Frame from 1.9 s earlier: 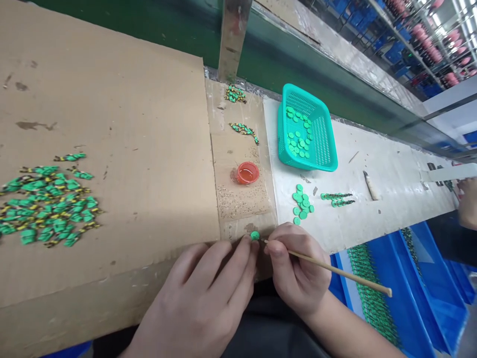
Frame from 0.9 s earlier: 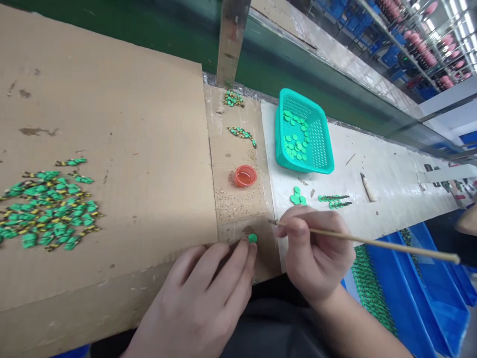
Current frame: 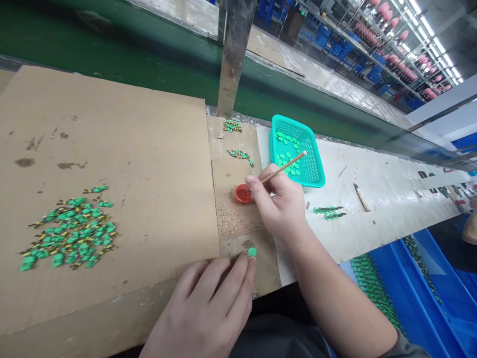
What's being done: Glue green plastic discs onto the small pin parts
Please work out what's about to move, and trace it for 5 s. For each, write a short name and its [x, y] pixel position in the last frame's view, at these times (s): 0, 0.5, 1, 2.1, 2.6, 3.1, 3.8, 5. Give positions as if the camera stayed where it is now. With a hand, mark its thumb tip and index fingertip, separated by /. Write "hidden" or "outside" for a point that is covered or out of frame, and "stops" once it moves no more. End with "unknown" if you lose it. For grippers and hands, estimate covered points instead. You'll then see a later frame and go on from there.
thin wooden glue brush: [277, 172] [298, 196] [322, 210] [314, 268] [337, 276] [328, 275] [323, 257] [345, 322]
green plastic disc: [252, 252] [255, 250] [257, 252] [254, 251] [255, 264] hidden hidden hidden
left hand: [246, 290]/[252, 271] [248, 289]/[254, 270] [247, 289]/[253, 268] [240, 294]/[253, 276] [250, 288]/[258, 270] [255, 259]/[258, 265] outside unknown
right hand: [249, 177]/[256, 194] [274, 196]/[277, 215] [283, 206]/[284, 219] [268, 253]/[271, 268] [290, 250]/[281, 245] [305, 251]/[293, 246] [318, 270]/[309, 263] unknown

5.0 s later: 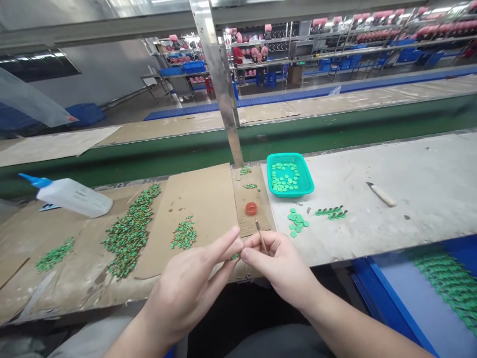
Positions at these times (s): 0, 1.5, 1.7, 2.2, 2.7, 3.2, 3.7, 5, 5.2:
thin wooden glue brush: [262, 241] [287, 223] [287, 222] [286, 223] [280, 226] [276, 226] [272, 227] [276, 234] [274, 235]
green plastic disc: [236, 258] [236, 258] [236, 258] [280, 228] [281, 230] [282, 228] [281, 229] hidden hidden
left hand: [228, 259]/[236, 230] [259, 241]/[264, 240] stops
right hand: [234, 253]/[246, 260] [283, 226]/[279, 232] [283, 227]/[278, 232] [284, 227]/[279, 232] [275, 231]/[274, 238] [272, 233]/[267, 238] [270, 234]/[267, 241] [272, 238]/[269, 245] [270, 239]/[270, 248]

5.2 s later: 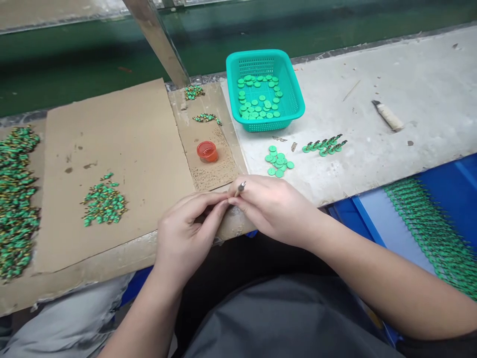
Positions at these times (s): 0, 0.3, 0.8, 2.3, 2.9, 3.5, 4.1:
thin wooden glue brush: [238, 191] [232, 194] [292, 181] [363, 226] [374, 249] [361, 253] [270, 151]
green plastic disc: hidden hidden [232, 203] [322, 146] hidden hidden hidden
small green and gold pin part: hidden hidden [229, 198] [326, 138] hidden hidden hidden
green plastic disc: hidden hidden hidden hidden [269, 177] [239, 196] [221, 203]
left hand: [223, 202]/[231, 200] [224, 203]/[230, 201] [224, 202]/[226, 203] [326, 142]/[319, 143] [272, 177]/[267, 180] [243, 192]/[238, 194] [219, 224]/[225, 212]
right hand: [231, 198]/[232, 210] [230, 199]/[234, 213] [277, 184]/[274, 194] [357, 232]/[347, 239] [371, 234]/[348, 236] [329, 226]/[302, 220] [244, 155]/[238, 158]

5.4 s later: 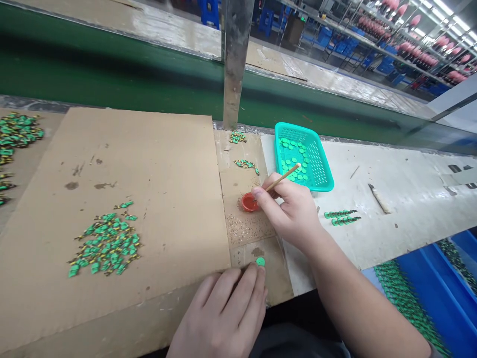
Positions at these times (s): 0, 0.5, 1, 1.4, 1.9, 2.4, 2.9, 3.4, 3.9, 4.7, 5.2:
thin wooden glue brush: [277, 181] [331, 247] [328, 275] [325, 272] [333, 272] [280, 179] [277, 179] [277, 179] [340, 283] [322, 283] [337, 285]
right hand: [254, 189]/[263, 207] [287, 242]/[286, 251] [282, 266]/[283, 276] [281, 263]/[281, 274] [288, 261]/[286, 272] [257, 185]/[266, 203] [255, 188]/[262, 205] [254, 188]/[262, 205] [286, 260]/[284, 274] [279, 265]/[276, 279] [289, 266]/[284, 271]

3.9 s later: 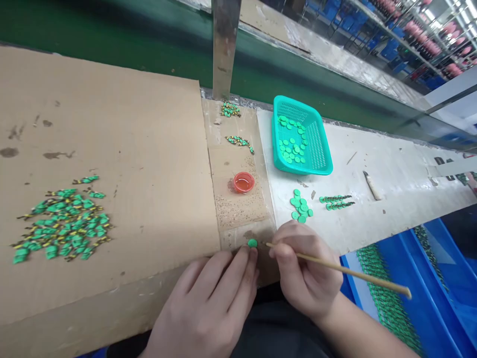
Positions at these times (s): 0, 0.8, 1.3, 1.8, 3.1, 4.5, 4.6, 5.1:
thin wooden glue brush: [338, 267] [316, 266] [333, 269] [292, 271] [283, 257] [317, 222] [319, 228] [313, 230]
green plastic disc: [252, 243] [253, 242] [252, 243] [263, 256] [263, 253] [264, 246] stops
left hand: [247, 280]/[254, 259] [247, 280]/[255, 260] [248, 279]/[254, 259] [256, 282]/[261, 268] unknown
right hand: [280, 243]/[277, 258] [272, 249]/[268, 263] [282, 250]/[277, 255] [267, 257]/[263, 270] [268, 256]/[266, 258] [315, 236]/[314, 242] [316, 240]/[315, 247] [310, 241]/[306, 246]

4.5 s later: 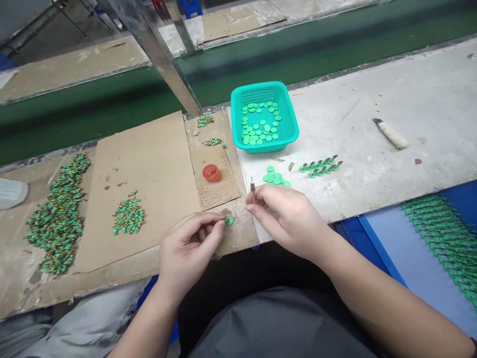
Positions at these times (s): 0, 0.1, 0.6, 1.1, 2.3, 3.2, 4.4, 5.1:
thin wooden glue brush: [253, 193] [257, 198] [251, 200] [230, 197] [215, 199] [231, 205] [235, 215] [245, 214]
right hand: [251, 205]/[252, 210] [251, 208]/[255, 215] [244, 209]/[246, 215] [224, 207]/[227, 214] [222, 214]/[218, 213] [225, 218]/[225, 222] [224, 224]/[232, 232] [230, 221]/[234, 229]

